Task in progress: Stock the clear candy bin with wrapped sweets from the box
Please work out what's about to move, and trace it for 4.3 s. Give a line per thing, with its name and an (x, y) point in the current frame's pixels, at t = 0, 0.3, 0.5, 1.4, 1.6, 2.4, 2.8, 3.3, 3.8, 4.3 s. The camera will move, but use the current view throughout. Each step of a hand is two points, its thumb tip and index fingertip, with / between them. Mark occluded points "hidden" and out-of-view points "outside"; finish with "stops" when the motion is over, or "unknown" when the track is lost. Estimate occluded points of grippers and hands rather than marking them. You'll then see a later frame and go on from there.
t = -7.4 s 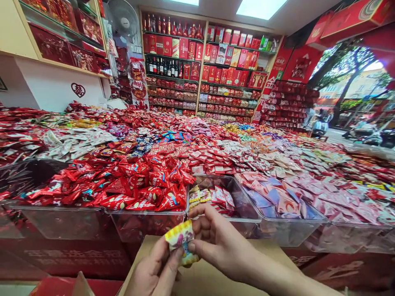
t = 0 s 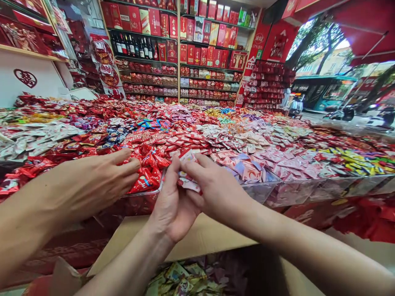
bunch of red and white candy packets: (188, 171) (189, 166) (187, 161) (188, 160) (182, 157) (168, 160) (170, 164) (176, 169) (179, 171) (182, 177)
right hand: (189, 183)/(177, 170) (192, 180)/(183, 148) (184, 174)/(181, 141) (191, 148)/(189, 142) (188, 151)/(189, 150) (195, 177)/(194, 175) (196, 185)/(193, 180) (185, 146)/(181, 158) (194, 150)/(198, 154) (188, 154)/(185, 156)

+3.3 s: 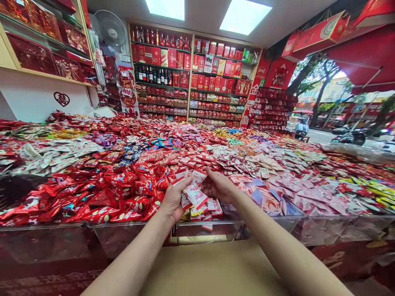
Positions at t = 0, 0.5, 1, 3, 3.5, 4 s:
bunch of red and white candy packets: (194, 193) (198, 197) (202, 204) (194, 197) (200, 201) (201, 198)
left hand: (194, 179)/(196, 175) (202, 183)/(201, 177) (209, 190)/(204, 182) (196, 183)/(195, 178) (202, 185)/(195, 178) (202, 185)/(194, 179)
right hand: (203, 169)/(197, 180) (214, 175)/(217, 179) (209, 180)/(205, 181) (206, 195)/(204, 192) (207, 184)/(208, 183) (211, 182)/(211, 178)

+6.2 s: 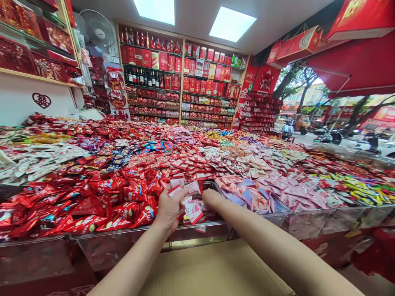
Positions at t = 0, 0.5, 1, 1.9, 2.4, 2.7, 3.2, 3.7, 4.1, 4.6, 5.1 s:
bunch of red and white candy packets: (190, 204) (190, 204) (189, 203) (189, 202) (188, 202) (189, 202) (185, 201) (179, 195) (182, 202) (188, 202) (186, 196)
left hand: (191, 187)/(185, 182) (191, 187)/(184, 182) (191, 188)/(184, 181) (188, 185)/(181, 180) (186, 184)/(179, 180) (187, 184)/(180, 180) (181, 180)/(178, 179) (183, 181)/(180, 180) (185, 183)/(187, 181) (195, 187)/(192, 181) (198, 191)/(192, 186)
right hand: (206, 201)/(204, 200) (206, 197)/(204, 198) (192, 188)/(192, 186) (203, 183)/(204, 176) (205, 197)/(199, 192) (203, 206)/(199, 202) (192, 204)/(192, 192) (207, 196)/(203, 196) (193, 178)/(188, 186) (200, 185)/(195, 182) (201, 183)/(203, 177)

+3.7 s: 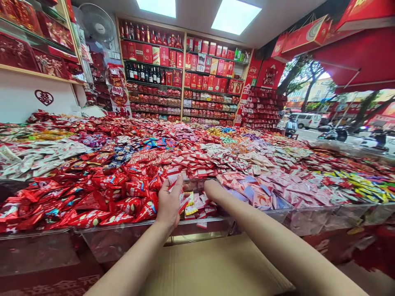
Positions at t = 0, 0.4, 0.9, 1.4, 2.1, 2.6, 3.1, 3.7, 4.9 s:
bunch of red and white candy packets: (180, 191) (183, 199) (189, 198) (187, 192) (186, 197) stops
left hand: (183, 178)/(181, 177) (186, 179)/(188, 178) (196, 183)/(193, 177) (199, 188)/(193, 183) (200, 188)/(192, 180) (191, 181)/(184, 178) (191, 184)/(186, 179) (190, 178)/(192, 179) (185, 182)/(180, 177)
right hand: (208, 192)/(204, 193) (193, 174)/(189, 182) (201, 182)/(196, 179) (202, 180)/(204, 173) (203, 176)/(202, 176) (200, 181)/(198, 182) (196, 182)/(195, 185) (201, 178)/(200, 176) (204, 188)/(201, 186)

